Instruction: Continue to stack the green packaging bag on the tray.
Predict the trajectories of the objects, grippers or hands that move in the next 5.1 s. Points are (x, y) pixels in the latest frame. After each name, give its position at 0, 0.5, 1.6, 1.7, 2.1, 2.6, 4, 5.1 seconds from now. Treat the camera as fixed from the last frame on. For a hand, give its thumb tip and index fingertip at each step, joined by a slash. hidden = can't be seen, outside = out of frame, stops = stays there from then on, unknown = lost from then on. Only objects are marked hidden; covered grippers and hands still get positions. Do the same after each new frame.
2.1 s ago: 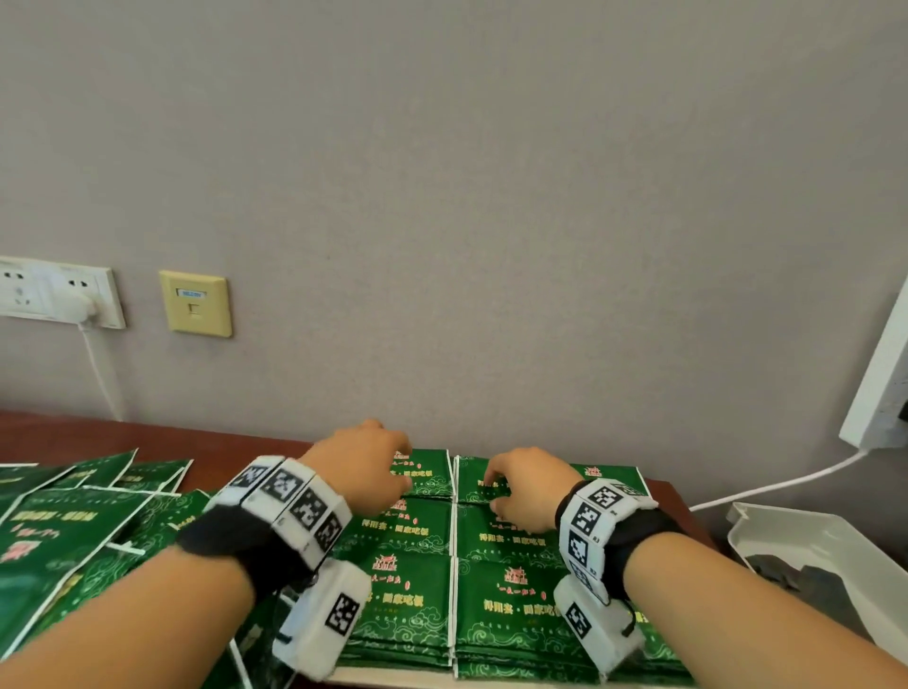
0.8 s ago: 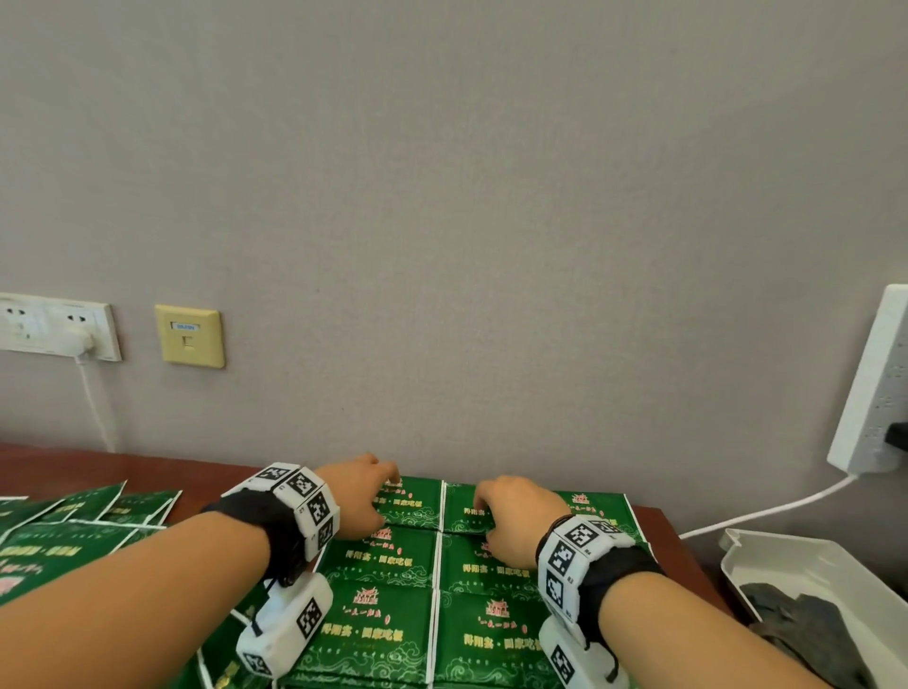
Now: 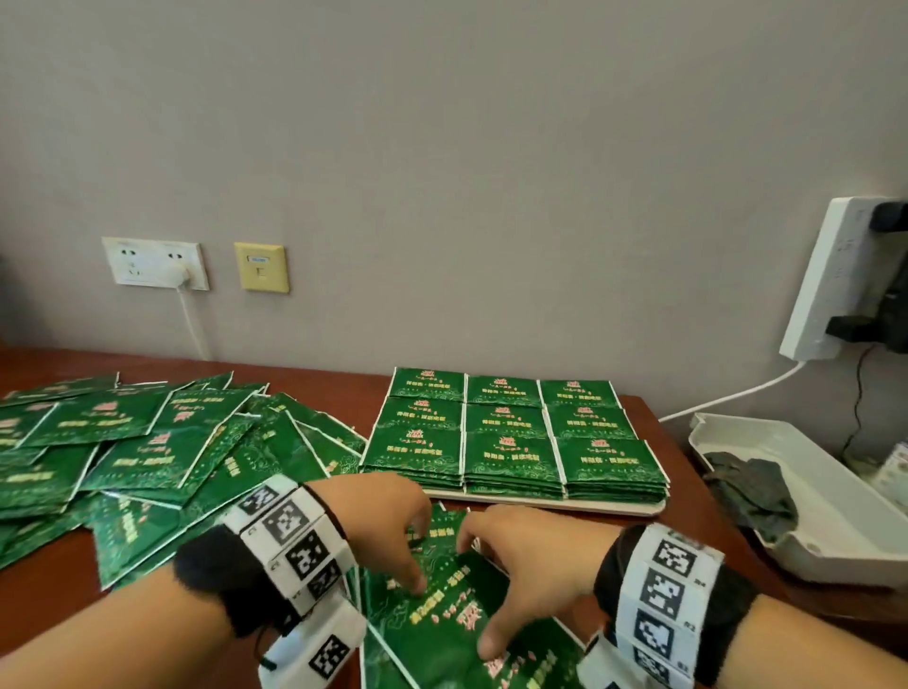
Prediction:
green packaging bag: (433, 537) (432, 527) (404, 590) (415, 592) (433, 570) (431, 384) (433, 414) (421, 410)
green packaging bag: (468, 618) (475, 615) (540, 549) (532, 544) (533, 529) (521, 394) (492, 418) (506, 415)
green packaging bag: hidden hidden (458, 641) (458, 641) (458, 641) (458, 641) (458, 641) (440, 623)
left hand: (433, 583)/(429, 532) (433, 580)/(409, 560) (433, 587)/(456, 525) (442, 599)/(467, 515) (459, 542)/(452, 517) (410, 366)/(426, 357) (427, 419)/(425, 402) (394, 576)/(404, 524)
right hand: (477, 643)/(455, 547) (507, 618)/(475, 543) (569, 491)/(570, 476) (554, 498)/(557, 473) (548, 506)/(555, 493) (535, 390)/(537, 365) (488, 429)/(491, 408) (445, 621)/(443, 516)

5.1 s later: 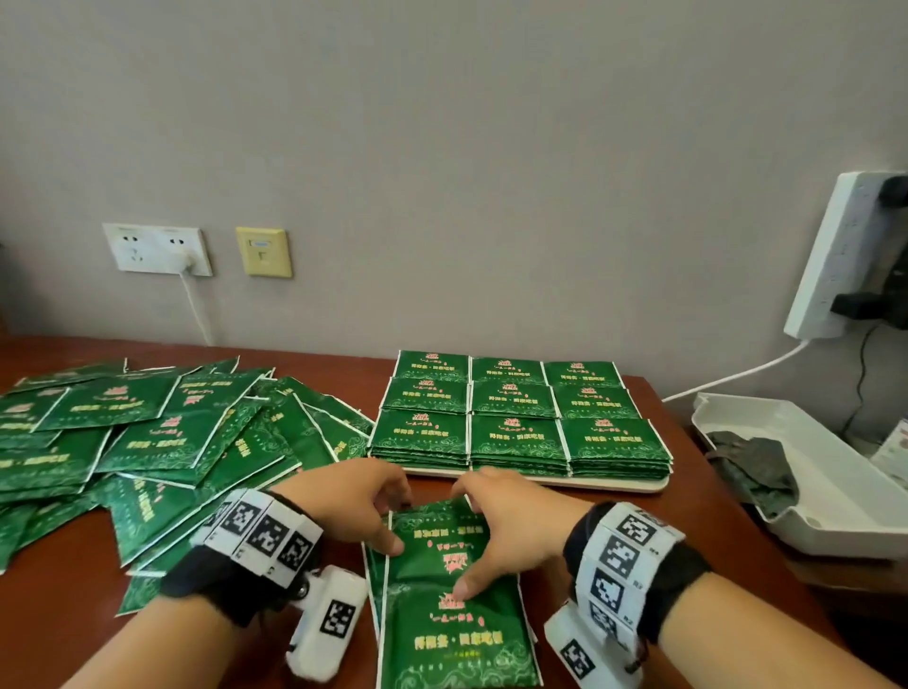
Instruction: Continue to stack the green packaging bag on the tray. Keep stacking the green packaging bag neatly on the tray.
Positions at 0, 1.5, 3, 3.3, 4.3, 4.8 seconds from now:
green packaging bag: (377, 575) (409, 552) (425, 423) (427, 424) (420, 427) (420, 427)
green packaging bag: (451, 594) (529, 566) (517, 421) (513, 430) (518, 436) (518, 436)
bunch of green packaging bags: (220, 497) (220, 497) (220, 497) (220, 497) (220, 497) (253, 502)
left hand: (404, 551)/(413, 502) (423, 531)/(419, 517) (417, 407)/(419, 399) (434, 432)/(412, 397) (394, 419)/(391, 399) (230, 459)/(208, 427)
right hand: (455, 593)/(452, 494) (524, 571)/(530, 532) (509, 435)/(526, 400) (508, 459)/(529, 410) (412, 440)/(424, 415) (258, 450)/(309, 418)

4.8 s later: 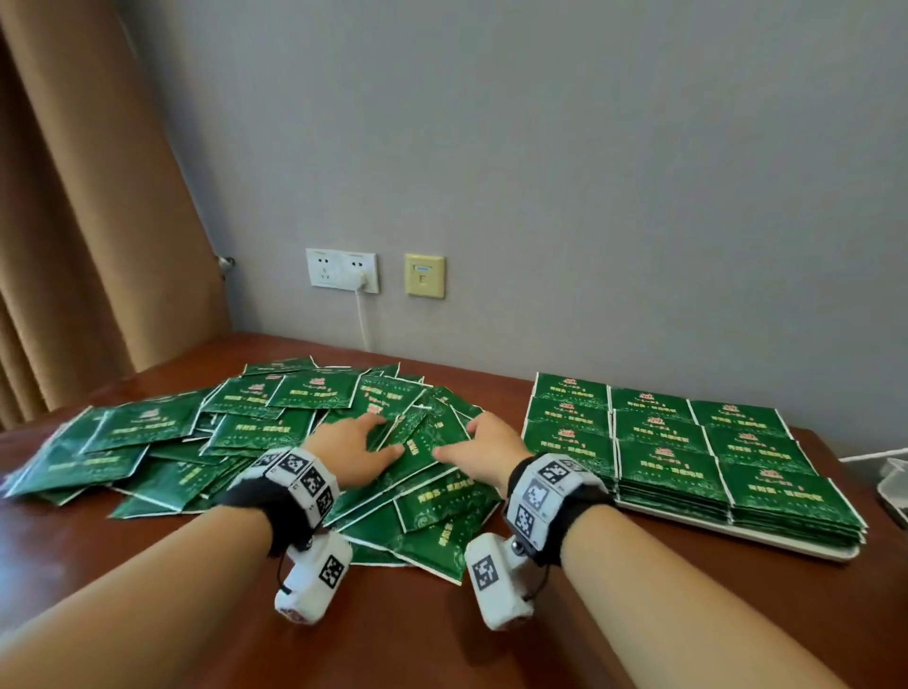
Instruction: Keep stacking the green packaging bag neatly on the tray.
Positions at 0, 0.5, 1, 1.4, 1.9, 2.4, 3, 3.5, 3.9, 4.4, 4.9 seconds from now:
green packaging bag: (380, 405) (373, 471) (519, 574) outside (645, 664) (646, 575) (649, 555) (614, 529) (636, 476) (708, 381) (772, 425)
green packaging bag: hidden hidden (594, 572) (730, 625) (741, 600) (769, 573) (811, 548) (735, 554) (751, 485) (794, 394) (777, 395)
bunch of green packaging bags: (418, 490) (425, 552) outside outside (698, 682) stops
left hand: (408, 449)/(386, 420) (412, 564)/(406, 473) (528, 664)/(496, 605) (628, 684)/(647, 599) (642, 632)/(609, 586) (635, 504)/(630, 488) (617, 542)/(601, 530) (572, 475)/(602, 475) (602, 463)/(614, 434) (678, 385)/(681, 370) (746, 427)/(741, 416)
right hand: (433, 445)/(468, 424) (443, 489)/(483, 452) (566, 630)/(565, 556) (692, 657)/(689, 584) (722, 583)/(738, 587) (780, 532)/(778, 559) (872, 495)/(838, 505) (752, 548)/(766, 503) (769, 506)/(763, 478) (817, 406)/(815, 395) (787, 405)/(790, 394)

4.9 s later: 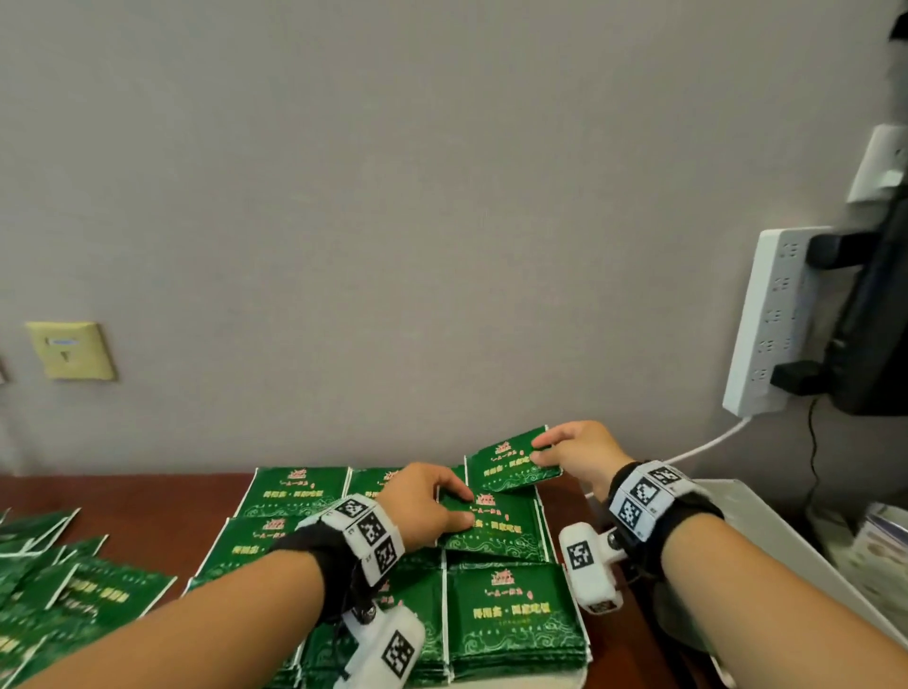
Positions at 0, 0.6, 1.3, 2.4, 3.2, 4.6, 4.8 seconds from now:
green packaging bag: (492, 523) (501, 528) (502, 532) (485, 543) stops
green packaging bag: (512, 462) (490, 475) stops
left hand: (477, 517)/(476, 500) (488, 536)/(478, 497) (489, 550)/(472, 508) outside outside outside outside
right hand: (533, 460)/(534, 448) (506, 484)/(520, 451) (508, 487)/(526, 467) outside outside outside outside

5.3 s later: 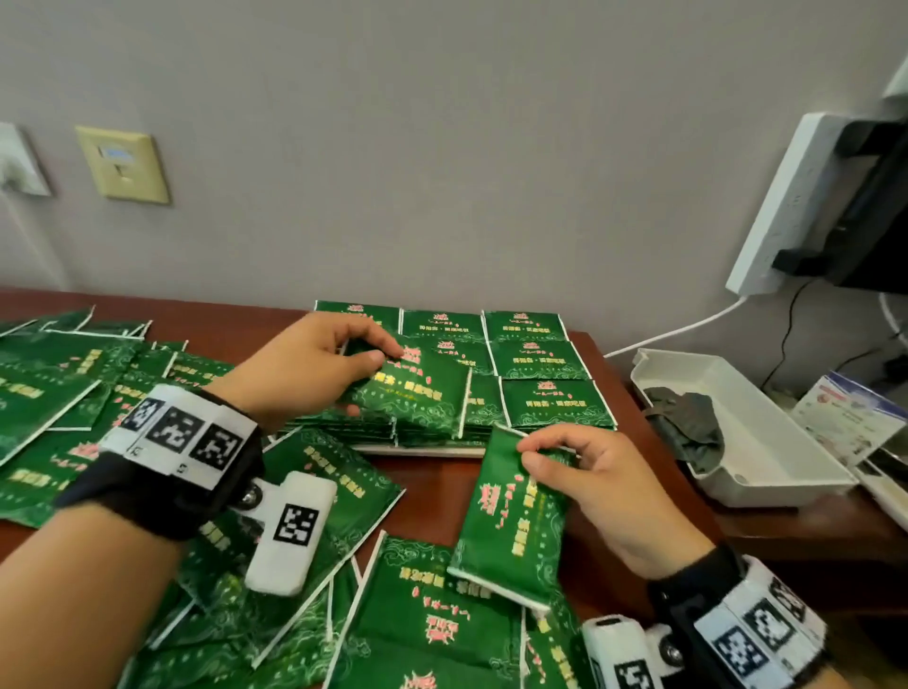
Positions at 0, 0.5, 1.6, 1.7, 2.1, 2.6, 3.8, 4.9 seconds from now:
green packaging bag: (411, 389) (347, 299) (355, 314) stops
green packaging bag: (511, 519) (481, 305) (441, 317) stops
green packaging bag: (319, 519) (319, 519) (319, 519) (319, 519) (319, 519) (319, 519) (276, 530) (339, 481)
green packaging bag: (430, 632) hidden hidden hidden hidden hidden (467, 579) (495, 620)
left hand: (382, 353)/(402, 358) (324, 298)/(338, 286) (332, 317)/(344, 305) (332, 319)/(348, 309) (356, 313)/(346, 299) (354, 306)/(343, 281) (276, 469)/(294, 455) (304, 495)/(299, 484)
right hand: (523, 462)/(517, 453) (505, 309)/(510, 293) (479, 313)/(478, 309) (479, 317)/(479, 316) (439, 314)/(434, 303) (426, 319)/(419, 320) (500, 479)/(484, 464) (454, 661)/(445, 532)

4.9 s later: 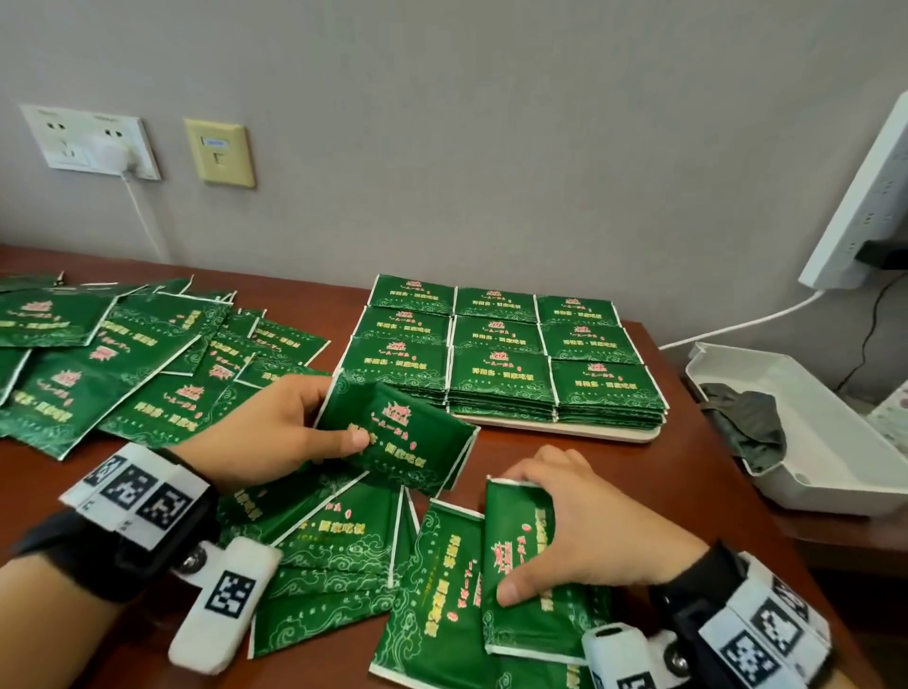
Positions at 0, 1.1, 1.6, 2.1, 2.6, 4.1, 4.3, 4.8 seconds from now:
green packaging bag: (399, 432) (384, 294) (401, 317) stops
green packaging bag: (536, 568) (505, 294) (505, 331) stops
green packaging bag: hidden (367, 394) (367, 394) (367, 394) (364, 399) (426, 410) (423, 433) (412, 407)
green packaging bag: (447, 604) (447, 604) (447, 604) (447, 604) (447, 604) (561, 498) (542, 472) (519, 488)
left hand: (369, 440)/(364, 432) (352, 287)/(368, 277) (387, 316)/(393, 297) (400, 330)/(399, 303) (348, 362)/(327, 322) (380, 407)/(401, 385) (387, 425)/(408, 412) (371, 403)/(391, 396)
right hand: (496, 599)/(491, 490) (532, 296)/(534, 274) (531, 323)/(530, 310) (504, 343)/(507, 330) (493, 386)/(493, 374) (614, 381)/(573, 414) (579, 389)/(554, 417) (548, 469)/(534, 438)

